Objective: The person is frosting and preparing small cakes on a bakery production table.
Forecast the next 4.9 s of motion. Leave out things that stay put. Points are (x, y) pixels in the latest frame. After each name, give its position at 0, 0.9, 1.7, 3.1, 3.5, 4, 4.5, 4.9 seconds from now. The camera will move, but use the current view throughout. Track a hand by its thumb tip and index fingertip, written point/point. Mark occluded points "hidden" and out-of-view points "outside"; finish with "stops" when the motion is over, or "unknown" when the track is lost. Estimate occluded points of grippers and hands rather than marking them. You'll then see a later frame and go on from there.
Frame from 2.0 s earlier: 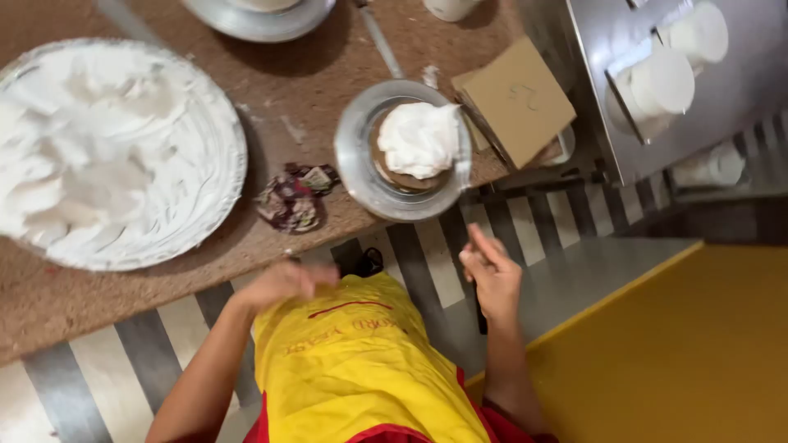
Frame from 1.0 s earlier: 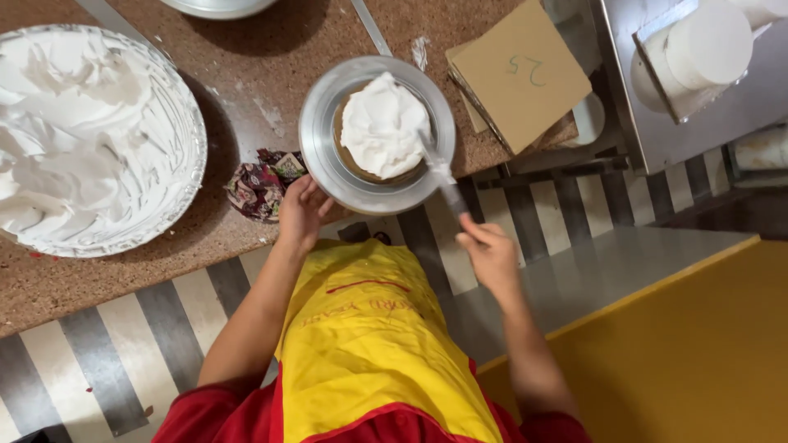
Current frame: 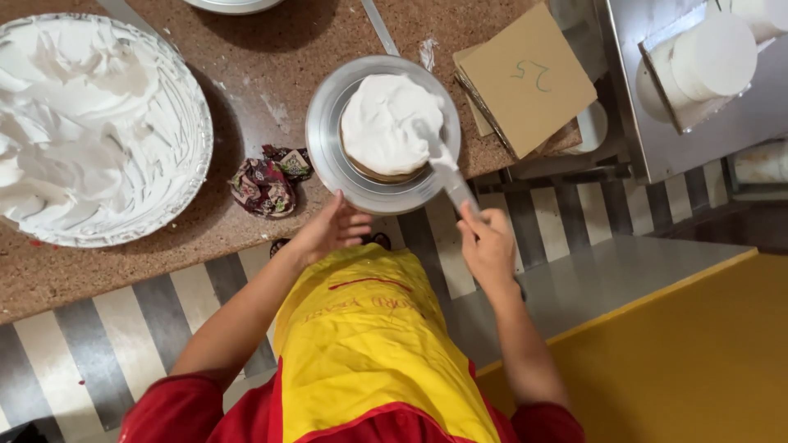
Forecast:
black-handled icing spatula: (462, 194) (445, 191) (446, 184) (423, 226) (224, 166) (229, 182) (186, 145) (175, 121)
metal cake turntable with purple base: (383, 135) (393, 127) (403, 121) (387, 134) (406, 107) stops
small round cake with white frosting: (390, 127) (400, 120) (409, 111) (392, 125) (402, 96) stops
left hand: (335, 181)/(355, 187) (348, 206)/(349, 212) (380, 227)/(379, 230) (336, 183)/(326, 156) (189, 211)/(172, 201) (196, 192)/(180, 182) (183, 191)/(159, 182) (182, 194)/(162, 181)
right hand: (457, 227)/(456, 207) (447, 218)/(449, 197) (446, 215)/(451, 193) (458, 262)/(442, 239) (243, 189)/(224, 167) (229, 182)/(231, 180) (183, 132)/(177, 133) (166, 121)/(162, 115)

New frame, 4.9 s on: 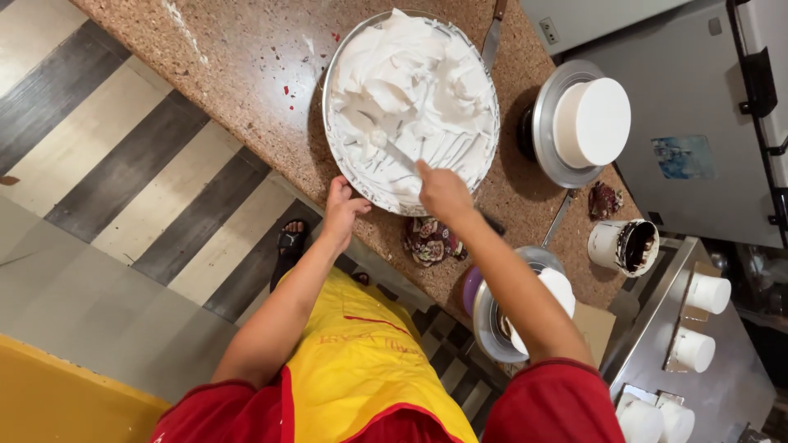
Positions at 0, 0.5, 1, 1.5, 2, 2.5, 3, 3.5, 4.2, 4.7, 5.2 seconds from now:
black-handled icing spatula: (426, 176) (461, 202) (465, 213) (466, 191) (430, 210) (646, 302) (604, 312) (601, 322) (589, 332) (576, 229) (476, 152)
metal cake turntable with purple base: (521, 305) (521, 305) (521, 305) (521, 305) (521, 305) (501, 286) (521, 293) (517, 289) (517, 291) (525, 292) (516, 301)
small round cake with white frosting: (539, 309) (539, 309) (539, 309) (539, 309) (539, 309) (524, 296) (548, 302) (547, 295) (546, 293) (546, 296) (519, 299)
left hand: (363, 205)/(356, 177) (352, 208)/(349, 186) (352, 206)/(350, 186) (355, 205)/(350, 186) (358, 207)/(351, 180) (451, 288)/(452, 286) (474, 285)/(482, 276) (474, 306)/(477, 292) (477, 273)/(478, 255) (463, 283)/(471, 275) (365, 212)/(353, 186)
right hand: (425, 173)/(418, 159) (465, 219)/(462, 196) (473, 212)/(458, 201) (464, 193)/(450, 181) (426, 208)/(414, 202) (641, 310)/(629, 291) (592, 316)/(592, 301) (591, 325)/(578, 315) (582, 338)/(570, 318) (582, 238)/(573, 228) (471, 147)/(463, 138)

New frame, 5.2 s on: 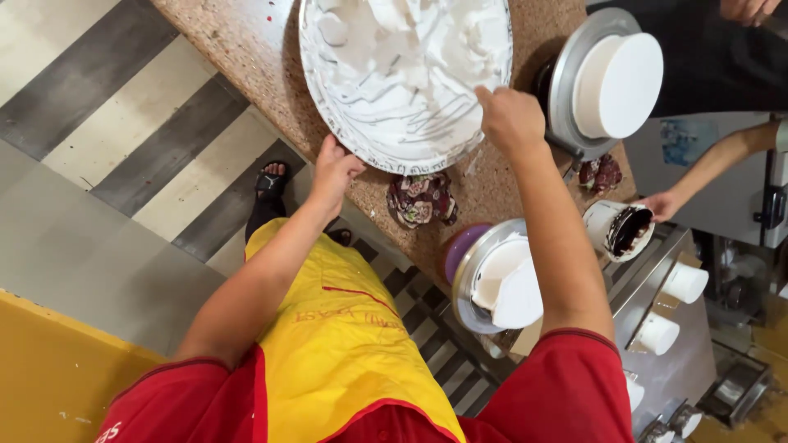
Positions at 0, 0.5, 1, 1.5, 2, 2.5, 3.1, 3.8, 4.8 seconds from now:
black-handled icing spatula: (492, 108) (451, 129) (425, 166) (658, 313) (587, 319) (591, 309) (598, 304) (579, 316) (583, 306)
metal cake turntable with purple base: (501, 276) (501, 276) (501, 276) (514, 268) (516, 269) (519, 268) (519, 262) (523, 253) (526, 253)
small round cake with white frosting: (513, 284) (513, 284) (513, 284) (573, 291) (576, 285) (573, 281) (558, 273) (558, 263) (552, 265)
left hand: (357, 162)/(345, 130) (358, 164)/(351, 128) (415, 248)/(418, 245) (452, 267)/(461, 258) (460, 256)/(471, 245) (462, 264)/(473, 251) (462, 289)/(466, 272) (468, 251)/(478, 246) (465, 249)/(474, 239)
right hand: (488, 101)/(481, 90) (449, 137)/(439, 128) (431, 166)/(418, 155) (656, 327)/(653, 308) (573, 325)/(574, 312) (575, 315)/(572, 297) (583, 302)/(574, 290) (568, 318)/(560, 298) (565, 297)/(571, 300)

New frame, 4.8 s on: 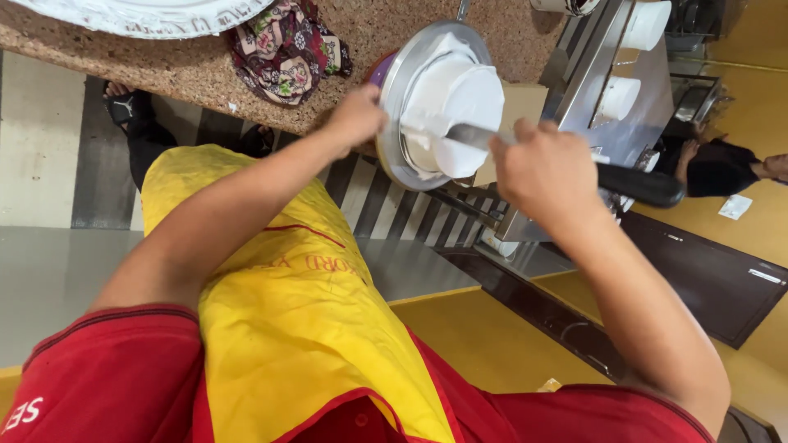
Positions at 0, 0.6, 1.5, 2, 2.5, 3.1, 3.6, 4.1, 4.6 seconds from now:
black-handled icing spatula: (523, 151) (524, 154) (515, 166) (481, 188) (251, 116) (396, 239) (388, 234) (360, 244) (238, 74)
metal cake turntable with purple base: (435, 106) (438, 102) (438, 106) (468, 121) (468, 121) (482, 133) (448, 122) (439, 119) (425, 98)
small round cake with white frosting: (457, 117) (460, 111) (459, 113) (489, 126) (489, 126) (491, 133) (457, 118) (452, 118) (438, 97)
left hand: (380, 123)/(389, 105) (376, 141)/(377, 137) (366, 153)/(378, 137) (296, 130)/(309, 108) (107, 77)/(85, 37) (319, 24)/(327, 33) (278, 173)/(277, 188) (302, 55)/(327, 60) (210, 103)/(223, 112)
right hand: (499, 147)/(509, 148) (500, 158)/(497, 146) (502, 174)/(491, 154) (490, 202)/(488, 190) (271, 156)/(258, 121) (389, 255)/(404, 238) (387, 240)/(397, 221) (364, 254)/(359, 232) (238, 105)/(226, 56)

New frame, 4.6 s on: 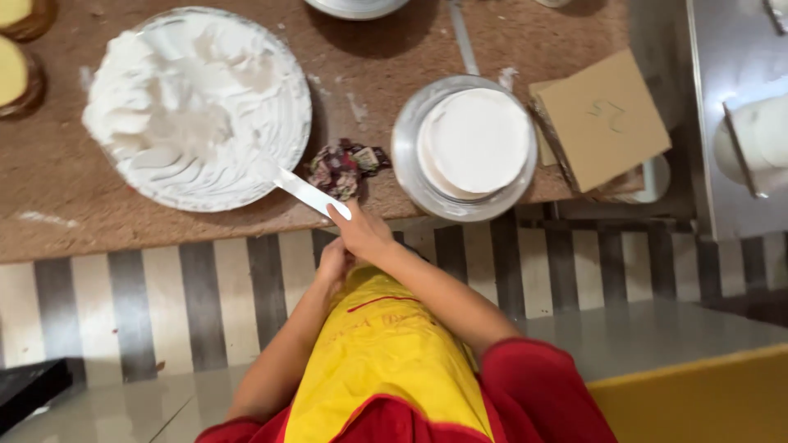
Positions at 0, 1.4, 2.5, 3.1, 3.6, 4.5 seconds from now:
black-handled icing spatula: (337, 210) (487, 220) (458, 222) (515, 231) (496, 231) (490, 216)
metal cake turntable with purple base: (464, 149) (457, 156) (459, 157) (449, 157) (448, 155) (453, 143)
small round cake with white frosting: (474, 141) (466, 149) (468, 151) (457, 152) (454, 148) (457, 136)
left hand: (349, 235)/(359, 238) (412, 209)/(413, 200) (423, 216)/(422, 210) (372, 161)/(377, 176) (406, 258)/(412, 256) (414, 227)/(416, 231)
right hand: (345, 227)/(328, 205) (485, 244)/(487, 221) (462, 253)/(466, 226) (506, 255)/(514, 234) (496, 251)/(497, 233) (486, 235)/(489, 217)

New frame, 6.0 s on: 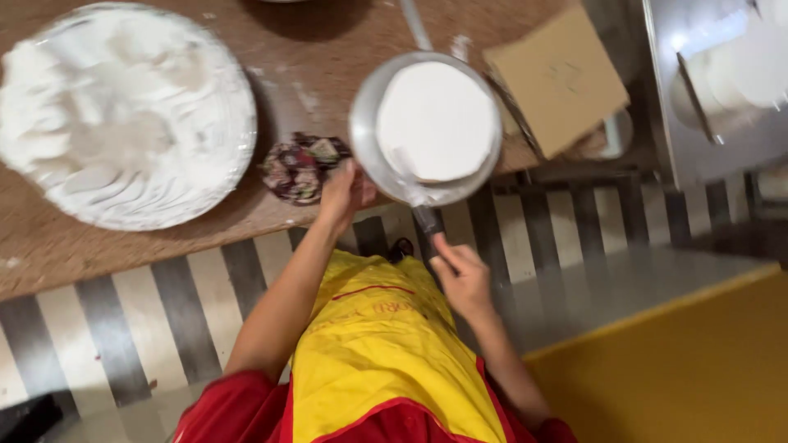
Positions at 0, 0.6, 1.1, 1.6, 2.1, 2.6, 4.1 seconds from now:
black-handled icing spatula: (431, 226) (474, 215) (466, 197) (472, 192) (471, 188) (436, 213) (464, 204)
metal cake turntable with purple base: (426, 129) (421, 125) (429, 114) (434, 117) (437, 119) (444, 115) (416, 118)
small round cake with white frosting: (435, 122) (424, 116) (433, 106) (439, 109) (442, 111) (451, 107) (421, 112)
left hand: (351, 164)/(365, 168) (294, 141)/(311, 144) (397, 216)/(405, 222) (425, 268)/(422, 267) (379, 171)/(383, 181) (369, 153)/(364, 116) (286, 135)/(293, 145)
right hand: (429, 263)/(431, 238) (469, 238)/(477, 214) (463, 223)/(470, 200) (469, 217)/(475, 196) (467, 215)/(474, 193) (455, 238)/(448, 214) (460, 230)/(469, 205)

